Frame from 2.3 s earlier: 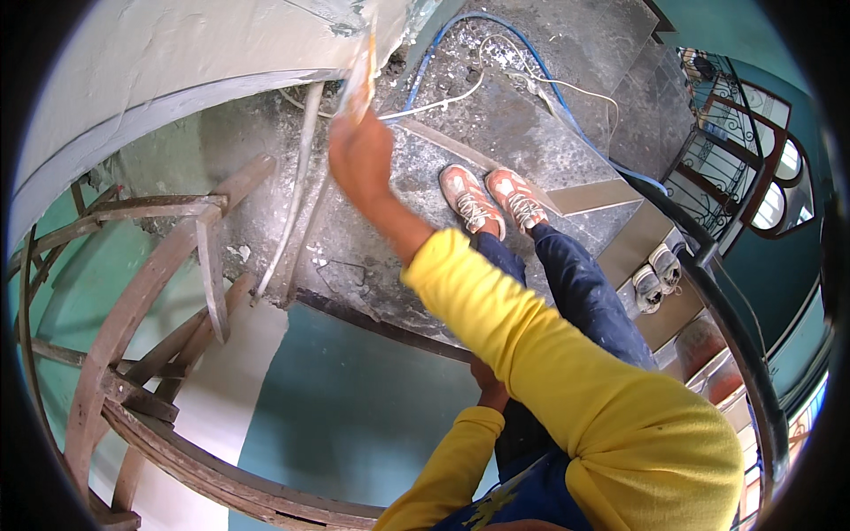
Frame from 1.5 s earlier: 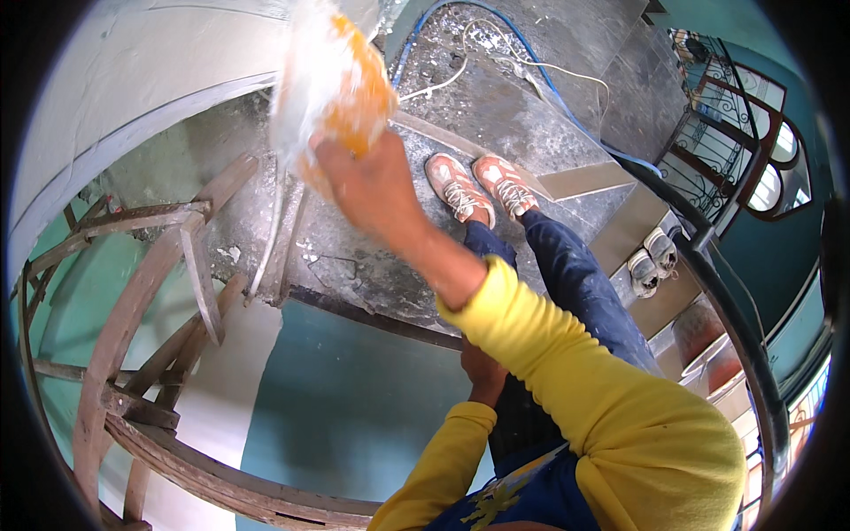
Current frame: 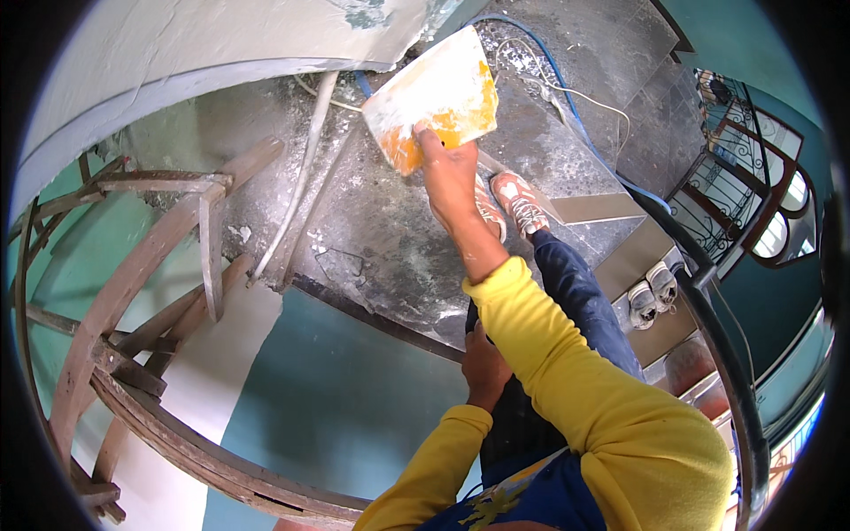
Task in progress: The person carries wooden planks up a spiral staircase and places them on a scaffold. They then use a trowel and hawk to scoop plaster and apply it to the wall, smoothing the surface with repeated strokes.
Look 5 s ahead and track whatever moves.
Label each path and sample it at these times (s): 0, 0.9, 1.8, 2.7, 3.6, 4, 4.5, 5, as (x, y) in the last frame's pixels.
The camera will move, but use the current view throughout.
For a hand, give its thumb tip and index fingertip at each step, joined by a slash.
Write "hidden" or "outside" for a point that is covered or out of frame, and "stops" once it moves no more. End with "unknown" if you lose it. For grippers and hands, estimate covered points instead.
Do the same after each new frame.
orange plastic plaster scraper: (432, 98) (354, 129) (423, 47) (425, 37) (424, 46) (464, 41) (392, 18) (385, 49)
left hand: (513, 344)/(485, 322) (508, 356)/(486, 337) (510, 331)/(478, 318) (510, 331)/(479, 319) (514, 329)/(482, 318) (515, 327)/(483, 318) (507, 335)/(483, 315) (507, 329)/(477, 315)
right hand: (418, 127)/(420, 116) (341, 167)/(360, 133) (438, 41)/(435, 32) (422, 36)/(420, 34) (428, 54)/(426, 45) (468, 91)/(467, 58) (362, 85)/(367, 70) (374, 83)/(373, 63)

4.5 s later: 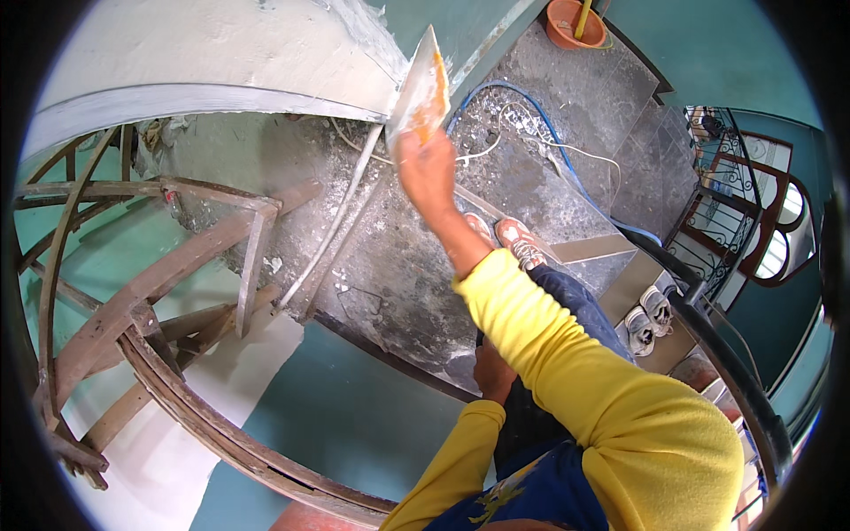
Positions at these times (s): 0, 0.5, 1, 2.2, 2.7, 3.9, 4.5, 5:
orange plastic plaster scraper: (421, 93) (416, 113) (379, 222) (533, 307) (571, 351) (544, 186) (454, 138) (391, 146)
paintbrush with orange-tipped handle: hidden hidden hidden outside outside (370, 301) (414, 119) (348, 117)
left hand: (512, 352)/(490, 337) (511, 344)/(485, 334) (504, 344)/(484, 330) outside outside (360, 323)/(356, 316) (408, 163)/(405, 150) (340, 175)/(350, 153)
right hand: (403, 136)/(404, 127) (410, 135)/(408, 123) (421, 294)/(424, 284) (574, 338)/(546, 291) (597, 369)/(576, 343) (576, 197)/(557, 179) (450, 156)/(450, 148) (382, 167)/(382, 158)

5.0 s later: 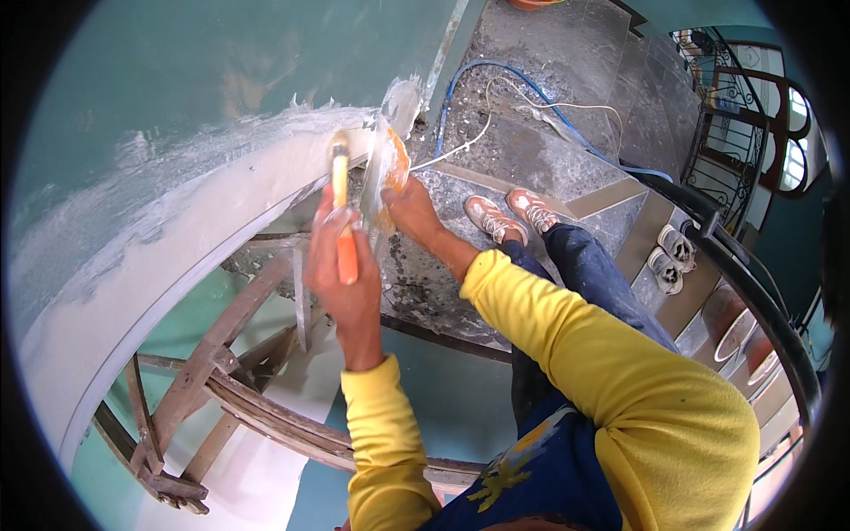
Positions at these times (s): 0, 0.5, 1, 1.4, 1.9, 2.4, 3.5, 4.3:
orange plastic plaster scraper: (386, 170) (287, 274) (402, 145) (408, 152) (260, 271) (436, 164) hidden (271, 309)
paintbrush with orange-tipped handle: (340, 186) (225, 469) (372, 323) (383, 320) (378, 289) (370, 237) outside (346, 433)
left hand: (347, 227)/(349, 212) (267, 503)/(260, 504) (382, 345)/(375, 340) (389, 338)/(383, 331) (411, 351)/(404, 344) (378, 264)/(368, 248) outside (357, 441)/(349, 439)
right hand: (384, 191)/(383, 181) (333, 324)/(330, 301) (391, 173)/(392, 168) (406, 169)/(403, 164) (281, 341)/(286, 324) (436, 186)/(429, 173) unknown

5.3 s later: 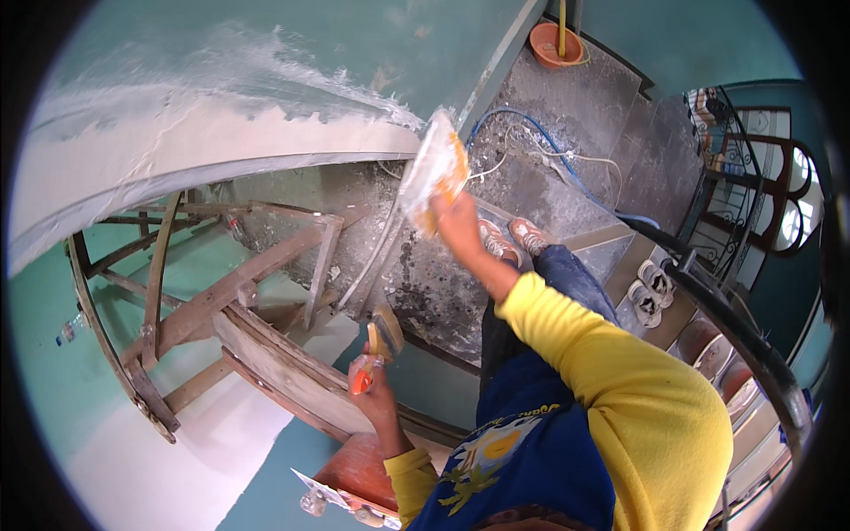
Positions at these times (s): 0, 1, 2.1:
orange plastic plaster scraper: (434, 171) (151, 218) (381, 169)
paintbrush with orange-tipped handle: (377, 345) (374, 376) hidden
right hand: (433, 198)/(430, 192) (170, 331)/(157, 260) (388, 182)/(383, 155)

